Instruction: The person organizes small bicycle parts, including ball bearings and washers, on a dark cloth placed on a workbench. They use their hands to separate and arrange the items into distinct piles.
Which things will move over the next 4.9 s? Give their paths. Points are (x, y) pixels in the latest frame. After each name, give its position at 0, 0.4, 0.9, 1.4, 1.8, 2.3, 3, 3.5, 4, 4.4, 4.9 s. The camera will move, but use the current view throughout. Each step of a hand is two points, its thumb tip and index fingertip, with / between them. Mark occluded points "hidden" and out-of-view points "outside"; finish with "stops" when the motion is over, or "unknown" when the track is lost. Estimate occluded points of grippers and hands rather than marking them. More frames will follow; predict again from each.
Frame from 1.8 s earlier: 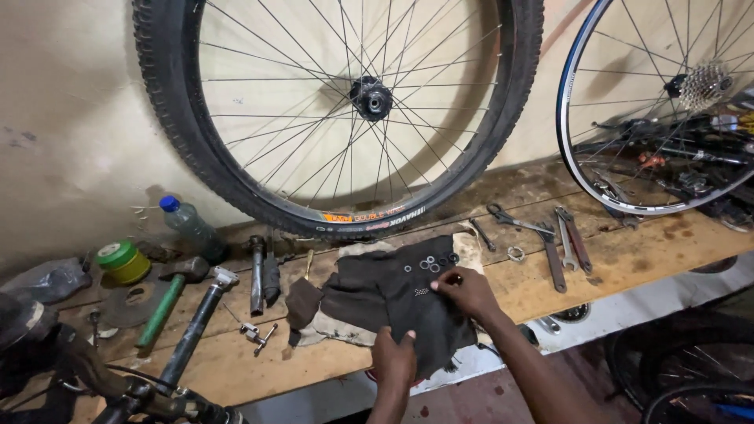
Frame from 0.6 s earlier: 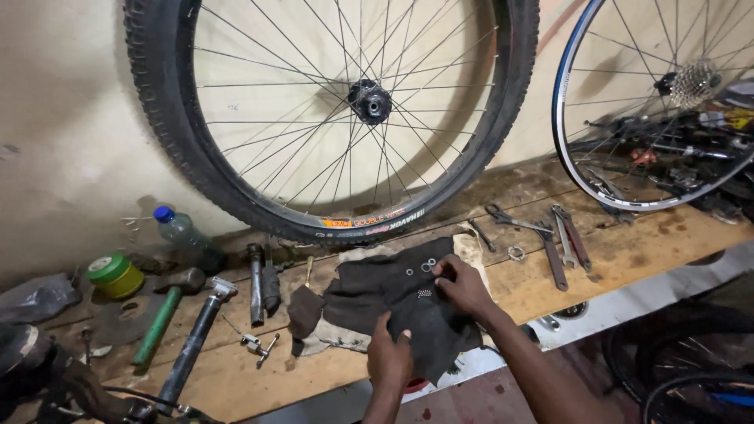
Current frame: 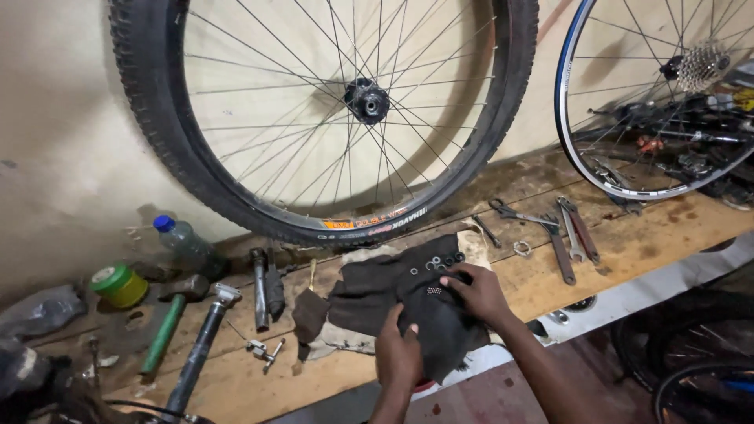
small dark cloth: (436, 323) (445, 312) (447, 312) (445, 309) (444, 306) (444, 306) (451, 300) (504, 274) (535, 254) stops
cluster of ball bearings: (434, 290) (434, 290) (434, 290) (434, 290) (434, 290) (434, 290) (453, 281) (507, 268) (537, 247) (543, 244) (546, 245)
left hand: (413, 327)/(401, 305) (409, 304)/(405, 300) (469, 365)/(457, 344) (442, 338)/(436, 335) (428, 340)/(423, 338) (425, 344)/(422, 339) (436, 334)/(431, 331) (498, 305)/(496, 302) (527, 281)/(526, 273) (539, 293)/(542, 281) (566, 300)/(547, 289)
right hand: (444, 279)/(447, 273) (464, 269)/(466, 269) (463, 274)/(469, 275) (448, 271)/(457, 274) (449, 268)/(448, 263) (442, 269)/(451, 267) (459, 260)/(471, 257) (511, 247)/(523, 250) (540, 225)/(549, 226) (546, 225)/(552, 220) (571, 231)/(573, 227)

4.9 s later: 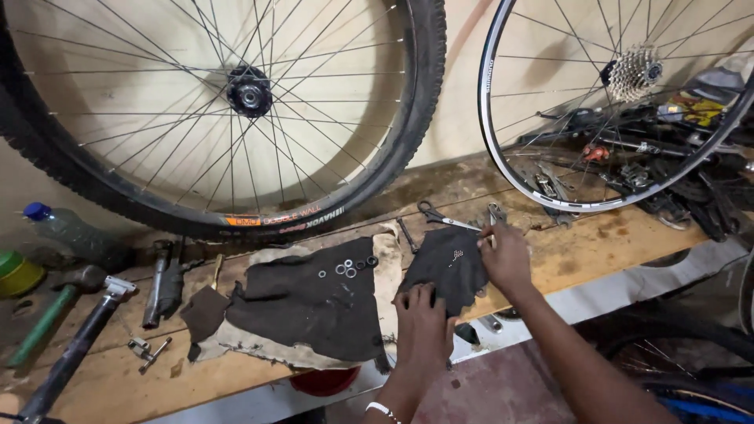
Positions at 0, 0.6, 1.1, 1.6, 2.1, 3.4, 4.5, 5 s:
bunch of silver washers: (346, 269) (346, 269) (346, 269) (346, 269) (346, 269) (346, 269) (349, 274) (385, 278)
black cone nuts: (366, 263) (366, 263) (366, 263) (360, 265) hidden (456, 285) stops
left hand: (456, 317)/(442, 304) (323, 281)/(327, 270) (319, 280)/(316, 276) (336, 273)/(334, 267) (366, 261)/(366, 258) (336, 271)/(340, 262) (343, 271)/(344, 270) (337, 264)/(336, 264)
right hand: (483, 243)/(485, 239) (370, 268)/(371, 257) (369, 263)/(374, 254) (357, 272)/(362, 261) (397, 263)/(401, 253) (398, 254)/(400, 252) (348, 283)/(356, 277) (375, 275)/(377, 278)

